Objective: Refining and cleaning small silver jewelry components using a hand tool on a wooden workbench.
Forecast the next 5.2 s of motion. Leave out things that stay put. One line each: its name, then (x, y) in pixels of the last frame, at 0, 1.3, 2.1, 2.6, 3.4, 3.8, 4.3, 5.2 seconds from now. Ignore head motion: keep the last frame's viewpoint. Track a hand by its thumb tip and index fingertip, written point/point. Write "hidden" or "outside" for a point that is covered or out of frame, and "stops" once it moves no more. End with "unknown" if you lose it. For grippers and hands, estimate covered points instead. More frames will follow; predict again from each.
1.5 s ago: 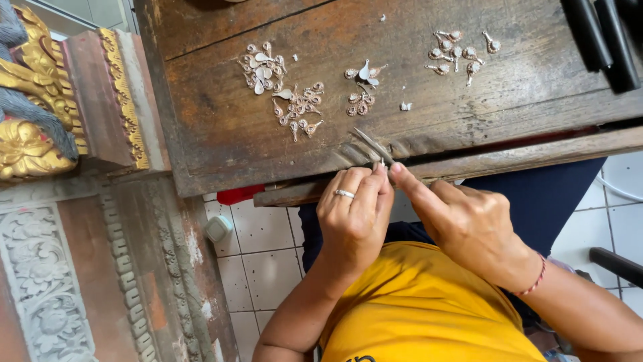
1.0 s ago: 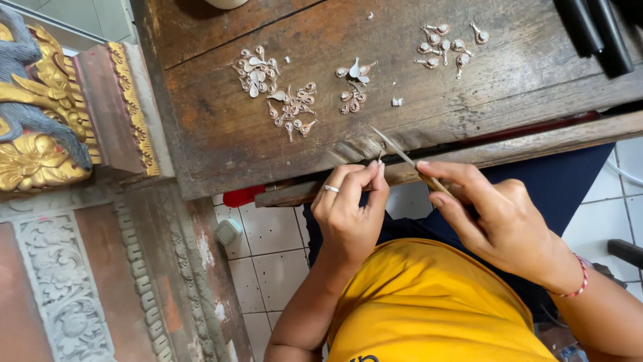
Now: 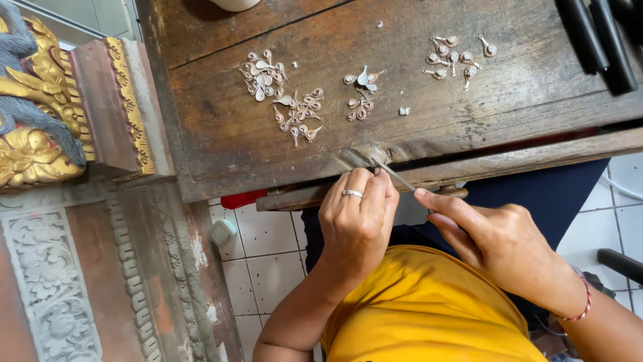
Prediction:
small metal file with yellow wooden handle: (423, 196) (413, 186) (409, 185) (414, 171) (420, 196) (482, 148) (444, 178) (450, 170)
small silver teardrop jewelry piece: (378, 169) (380, 170) (376, 169) (381, 167) (375, 168) (381, 176) (403, 194) (407, 185)
left hand: (378, 171)/(381, 182) (376, 173)/(381, 188) (377, 171)/(379, 190) (378, 170)/(380, 188) (379, 172)/(382, 182) (379, 182)/(378, 193) (401, 202)/(398, 201) (402, 192)/(400, 184)
right hand: (436, 226)/(422, 197) (430, 205)/(411, 186) (426, 211)/(407, 183) (427, 197)/(414, 168) (442, 226)/(419, 196) (464, 175)/(480, 132) (416, 194)/(408, 188) (414, 185)/(415, 182)

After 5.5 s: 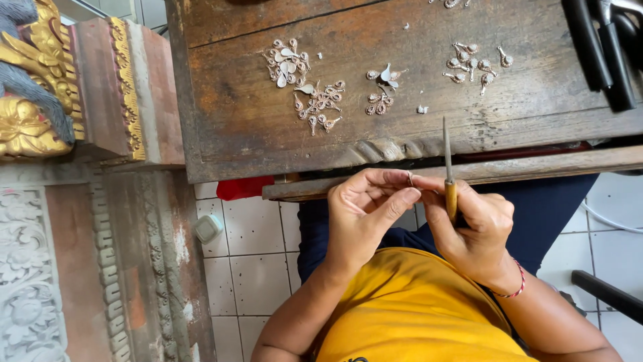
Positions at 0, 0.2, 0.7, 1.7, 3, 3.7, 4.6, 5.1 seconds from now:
small metal file with yellow wooden handle: (451, 188) (455, 194) (437, 194) (424, 210) (412, 186) (422, 182) (413, 177) (411, 173)
small silver teardrop jewelry piece: (410, 179) (407, 179) (402, 176) (395, 163) stops
left hand: (416, 193)/(409, 180) (408, 191)/(406, 181) (402, 184)/(399, 181) (390, 165)/(390, 169) (390, 166)/(393, 182) (385, 167)/(393, 179) (388, 165)/(391, 183) (388, 168)/(391, 176)
right hand: (426, 191)/(418, 188) (427, 197)/(420, 191) (419, 202)/(409, 187) (429, 224)/(420, 202) (419, 207)/(409, 181) (427, 198)/(413, 173) (429, 199)/(409, 174) (422, 195)/(407, 169)

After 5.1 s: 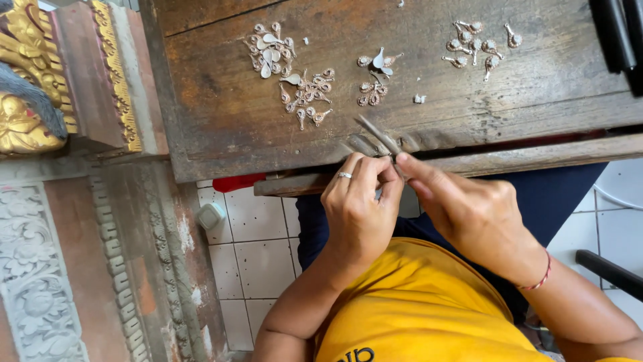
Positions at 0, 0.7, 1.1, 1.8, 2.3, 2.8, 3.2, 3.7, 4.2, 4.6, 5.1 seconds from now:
small metal file with yellow wooden handle: (408, 165) (428, 154) (428, 170) (430, 162) (415, 156) (445, 192) (427, 184) (427, 181) (431, 177) (439, 191) (432, 191)
small silver teardrop jewelry piece: (390, 157) (399, 179) (393, 152) (393, 153) (394, 151) (388, 153) stops
left hand: (382, 162)/(386, 171) (396, 190)/(393, 188) (387, 159)/(403, 158) (389, 159)/(401, 166) (390, 158)/(402, 166) (388, 162)/(384, 162) (385, 162)/(384, 168) (381, 162)/(381, 182) stops
right hand: (420, 188)/(404, 161) (407, 176)/(411, 177) (436, 186)/(444, 148) (436, 181)/(429, 156) (424, 176)/(414, 151) (451, 210)/(444, 188) (438, 197)/(423, 179) (443, 201)/(427, 179) (442, 196)/(427, 173) (450, 212)/(437, 187) (444, 207)/(429, 189)

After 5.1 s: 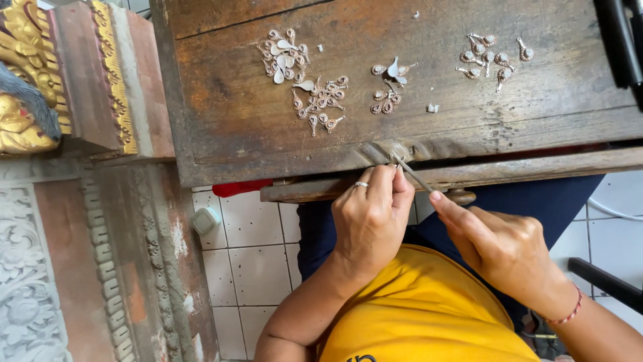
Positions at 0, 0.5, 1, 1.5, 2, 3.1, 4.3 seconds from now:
small metal file with yellow wooden handle: (439, 200) (468, 161) (463, 159) (477, 182) (479, 171) (463, 182) (436, 207)
small silver teardrop jewelry piece: (398, 166) (407, 171) (418, 179) (430, 198) (426, 185) (425, 195) (398, 172)
left hand: (393, 170)/(393, 188) (403, 178)/(403, 197) (399, 183)/(421, 187) (415, 195)/(426, 214) (409, 188)/(424, 184) (420, 203)/(417, 198) (398, 176)/(399, 185)
right hand: (450, 217)/(437, 198) (440, 179)/(438, 150) (431, 171)/(422, 161) (440, 189)/(435, 184) (444, 179)/(440, 178) (431, 195)/(430, 191) (446, 226)/(436, 192)

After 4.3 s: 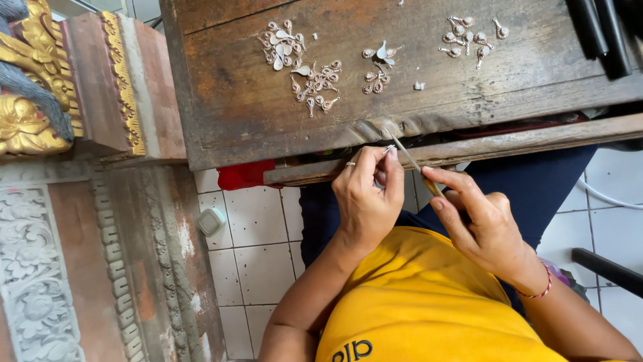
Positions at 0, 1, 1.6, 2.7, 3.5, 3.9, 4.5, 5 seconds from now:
small metal file with yellow wooden handle: (427, 181) (420, 189) (406, 170) (422, 158) (460, 165) (464, 164) (464, 168) (473, 152)
small silver teardrop jewelry piece: (390, 149) (389, 147) (391, 146) (390, 145) (425, 149) (429, 147) (431, 153) (418, 149)
left hand: (389, 152)/(391, 161) (386, 154)/(388, 153) (387, 153)/(388, 152) (389, 145)/(392, 158) (417, 150)/(420, 146) (421, 153)/(427, 149) (426, 158)/(425, 152) (404, 154)/(420, 142)
right hand: (437, 198)/(426, 166) (427, 215)/(416, 184) (416, 194)/(406, 167) (425, 171)/(418, 141) (435, 157)/(435, 150) (437, 155)/(437, 152) (443, 162)/(439, 156) (441, 155)/(440, 149)

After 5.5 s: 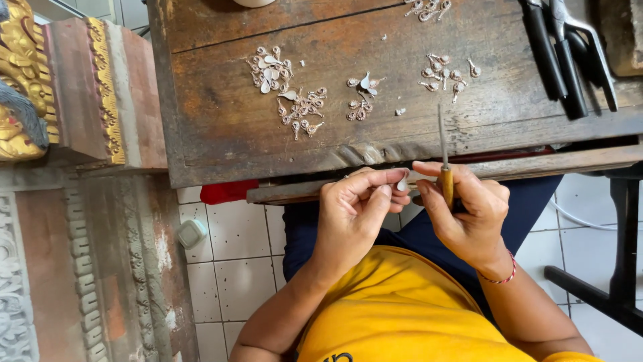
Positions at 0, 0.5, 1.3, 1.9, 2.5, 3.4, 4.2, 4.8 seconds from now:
small metal file with yellow wooden handle: (447, 177) (452, 189) (437, 204) (427, 197) (410, 211) (412, 198) (420, 172) (421, 180)
small silver teardrop jewelry piece: (402, 184) (412, 191) (404, 194) (383, 181) (384, 167) (385, 169) (388, 175) (382, 169)
left hand: (389, 189)/(403, 177) (410, 194)/(414, 178) (404, 197)/(406, 188) (384, 186)/(385, 185) (380, 170)/(383, 183) (382, 175)/(384, 187) (383, 180)/(379, 192) (378, 176)/(380, 182)
right hand: (422, 180)/(418, 168) (419, 190)/(424, 187) (416, 197)/(416, 193) (415, 206)/(424, 175) (418, 225)/(408, 200) (418, 224)/(410, 196) (411, 196)/(409, 161) (421, 196)/(422, 167)

